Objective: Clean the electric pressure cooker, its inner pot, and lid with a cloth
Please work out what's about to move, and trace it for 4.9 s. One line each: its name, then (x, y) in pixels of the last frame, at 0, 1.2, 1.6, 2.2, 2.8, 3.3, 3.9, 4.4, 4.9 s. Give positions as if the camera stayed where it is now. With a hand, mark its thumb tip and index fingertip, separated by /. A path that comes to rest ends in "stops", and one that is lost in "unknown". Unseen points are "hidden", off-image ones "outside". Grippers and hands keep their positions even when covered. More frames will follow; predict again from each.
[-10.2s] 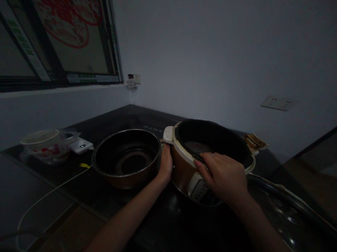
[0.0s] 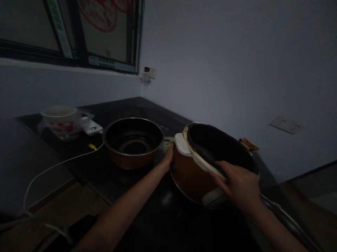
electric pressure cooker body: (213, 165) (209, 156) (207, 156) (207, 156) (213, 157) (213, 157) (212, 158) (209, 154) (210, 156)
black cloth: hidden (172, 146) (175, 147) (181, 150) (205, 166) (222, 170) (233, 171) (227, 172) (223, 174)
left hand: (174, 144)/(180, 143) (172, 150)/(171, 142) unknown
right hand: (212, 171)/(214, 165) (189, 147)/(195, 148) (187, 144)/(192, 146) (191, 136)/(189, 130) (218, 208)/(215, 197) (237, 204)/(232, 186) (237, 175)/(239, 168) (224, 176)/(237, 169) unknown

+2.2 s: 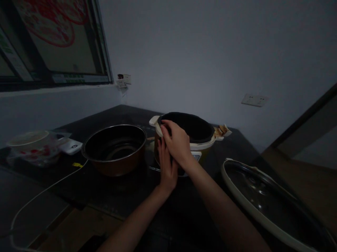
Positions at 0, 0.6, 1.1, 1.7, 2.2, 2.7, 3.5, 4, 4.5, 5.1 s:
black cloth: (160, 143) (183, 151) (198, 150) (211, 149) (204, 151) (205, 154) (205, 157) (212, 145) (210, 151) (213, 157)
left hand: (175, 157)/(167, 141) (180, 160)/(192, 148) (206, 168)/(219, 148) (184, 134)/(189, 130) (188, 140)/(189, 140) (189, 140)/(188, 143) (199, 143)/(198, 141) (202, 143)/(198, 142) (203, 142)/(197, 142) (197, 145)/(189, 148)
right hand: (162, 127)/(161, 123) (198, 181)/(193, 173) (214, 174)/(210, 161) (214, 151)/(216, 145) (202, 155)/(212, 147) unknown

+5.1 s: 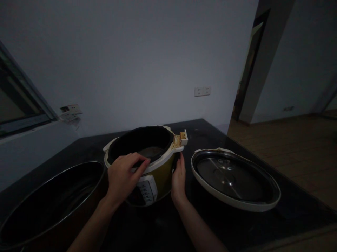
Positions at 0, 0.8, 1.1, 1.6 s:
electric pressure cooker body: (143, 163) (143, 169) (143, 170) (141, 172)
left hand: (148, 159)/(145, 163) (129, 172)/(133, 176) (129, 173)/(131, 179) (130, 171)/(130, 178)
right hand: (179, 158)/(179, 151) (181, 162)/(181, 154) (181, 154)/(178, 147) (182, 177)/(182, 168)

